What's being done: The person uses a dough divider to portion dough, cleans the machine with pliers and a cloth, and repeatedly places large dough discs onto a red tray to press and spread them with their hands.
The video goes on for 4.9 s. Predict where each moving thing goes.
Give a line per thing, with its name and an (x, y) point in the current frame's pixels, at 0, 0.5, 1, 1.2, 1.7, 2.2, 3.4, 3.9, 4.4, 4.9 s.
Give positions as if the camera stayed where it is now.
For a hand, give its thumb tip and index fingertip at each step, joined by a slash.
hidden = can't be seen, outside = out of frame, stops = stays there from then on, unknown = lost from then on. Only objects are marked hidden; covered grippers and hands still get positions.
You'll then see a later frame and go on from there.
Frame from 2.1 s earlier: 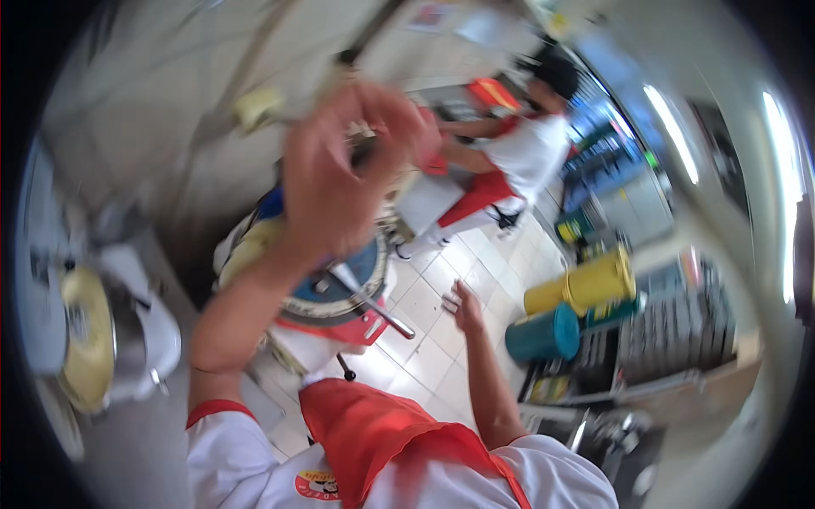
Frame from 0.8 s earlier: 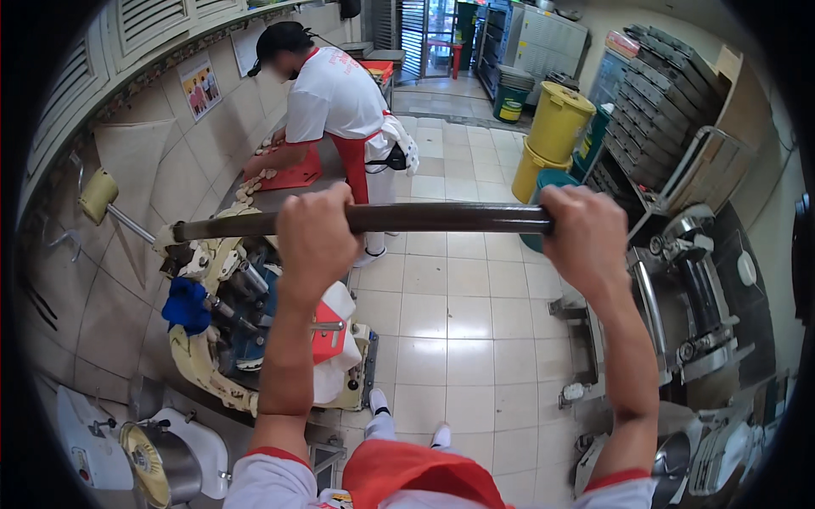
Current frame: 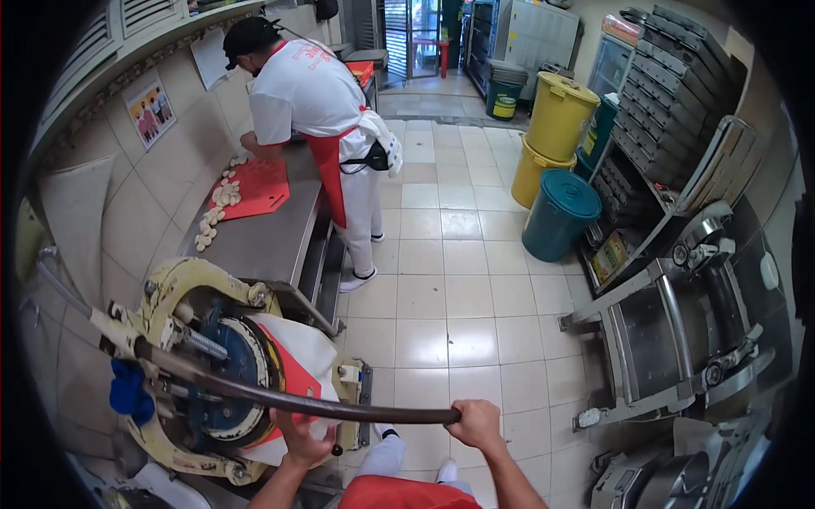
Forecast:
long dark metal press lever: (293, 403) (290, 440) (293, 424) (287, 416) (300, 440) (290, 428) (303, 419) (303, 416) stops
short silver lever handle: (264, 381) (243, 379) (275, 381) stops
thin lever with black knob: (336, 448) (336, 448) (336, 448) (340, 456) (348, 471) (342, 463) stops
left hand: (326, 419)/(314, 404) (296, 359)/(291, 366) (355, 393)/(347, 391) (353, 447)/(341, 445) (356, 492)/(350, 493) (353, 490)/(348, 489) stops
right hand: (450, 420)/(456, 417) (424, 430)/(425, 425) (420, 422)/(423, 420) (415, 419)/(418, 416) (436, 426)/(438, 421) (425, 422)/(428, 418) (429, 419)/(434, 416) stops

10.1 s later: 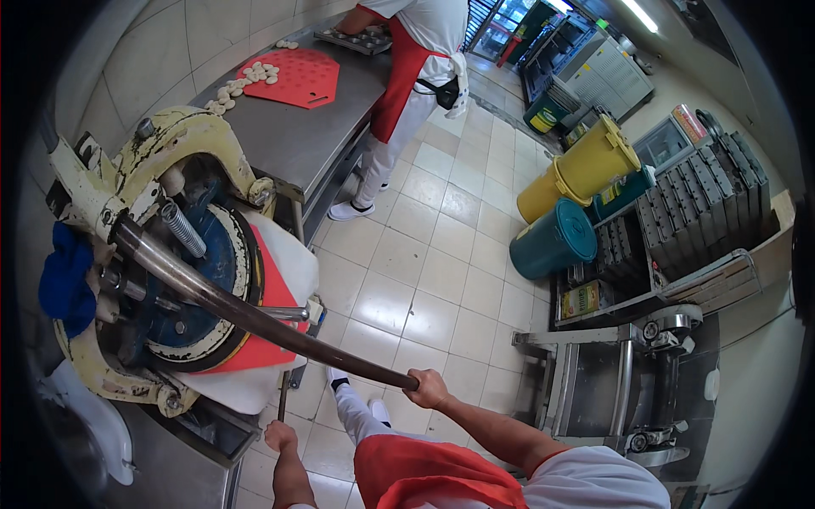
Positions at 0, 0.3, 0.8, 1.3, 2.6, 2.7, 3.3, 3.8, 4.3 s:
right hand: (403, 388)/(412, 383) (404, 388)/(412, 383) (405, 388)/(413, 383) (405, 387)/(414, 383) (407, 387)/(415, 383) (407, 387)/(415, 383) (408, 386)/(415, 382) (407, 386)/(416, 382) (429, 392)/(436, 388)

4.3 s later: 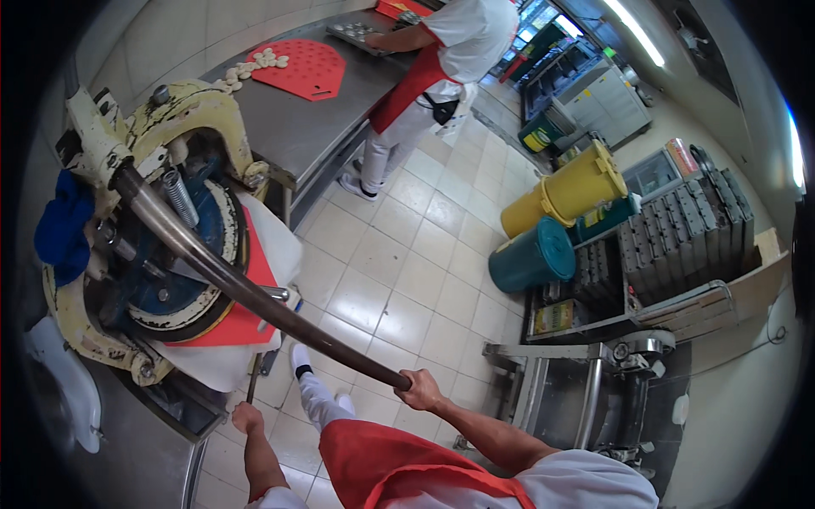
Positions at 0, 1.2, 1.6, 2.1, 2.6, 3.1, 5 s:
long dark metal press lever: (247, 295) (273, 281) (280, 270) (282, 270) (319, 253) (319, 250) hidden
right hand: (394, 387)/(402, 384) (419, 390)/(427, 388) (424, 389)/(431, 387) (428, 391)/(436, 388) (434, 393)/(444, 393) (439, 393)/(450, 393) (296, 294)/(291, 306)

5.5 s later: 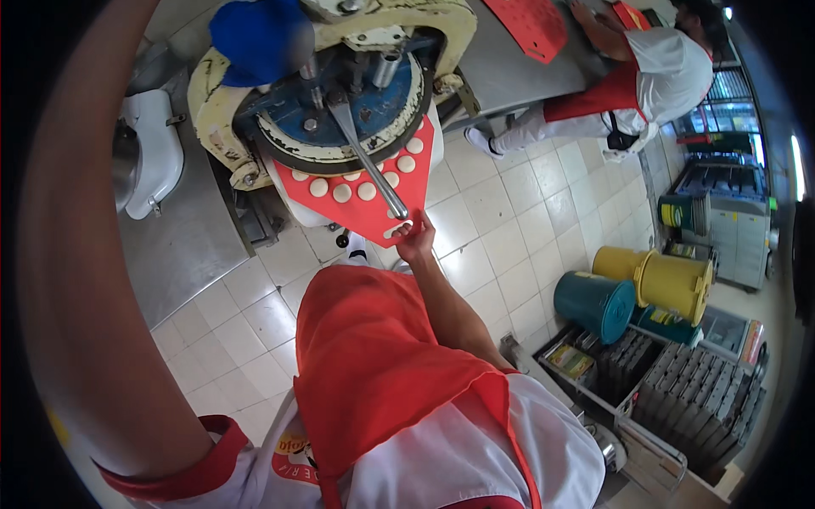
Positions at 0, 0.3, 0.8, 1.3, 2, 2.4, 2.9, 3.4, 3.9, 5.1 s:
red plastic dough tray: (363, 185) (395, 200) (466, 228) (536, 205) (539, 155) (529, 140) (535, 135) (538, 139) stops
batch of small dough balls: (360, 182) (393, 193) (461, 218) (535, 192) (537, 147) (528, 130) (533, 119) (538, 124) stops
right hand: (423, 210)/(413, 211) (457, 267)/(454, 261) (525, 293)/(528, 289) (564, 289)/(566, 284) (571, 251)/(573, 244) (551, 223)/(555, 223) (543, 215)/(546, 214) stops

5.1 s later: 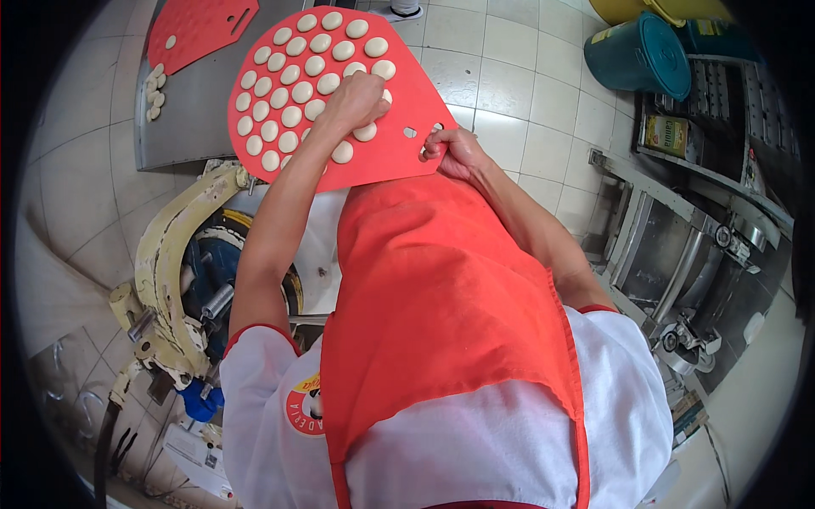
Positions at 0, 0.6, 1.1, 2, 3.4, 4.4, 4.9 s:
red plastic dough tray: (334, 98) (331, 97) (332, 98) (332, 99) (321, 104) (246, 108) (169, 78)
white cloth: (318, 255) (318, 255) (318, 255) (318, 255) (308, 233) (282, 277) (282, 277)
batch of small dough balls: (312, 87) (308, 85) (310, 85) (310, 86) (306, 94) (215, 96) (144, 87)
left hand: (379, 100)/(370, 99) (367, 90)/(362, 90) (376, 91)/(375, 86) (371, 89)/(372, 88) (349, 256)/(338, 248) (215, 179)/(207, 153) (156, 135)/(155, 133)
right hand: (430, 142)/(433, 130) (428, 138)/(432, 129) (429, 138)/(429, 128) (429, 141)/(430, 126) (436, 132)/(422, 118) (341, 123)/(316, 89) (137, 80)/(135, 67)

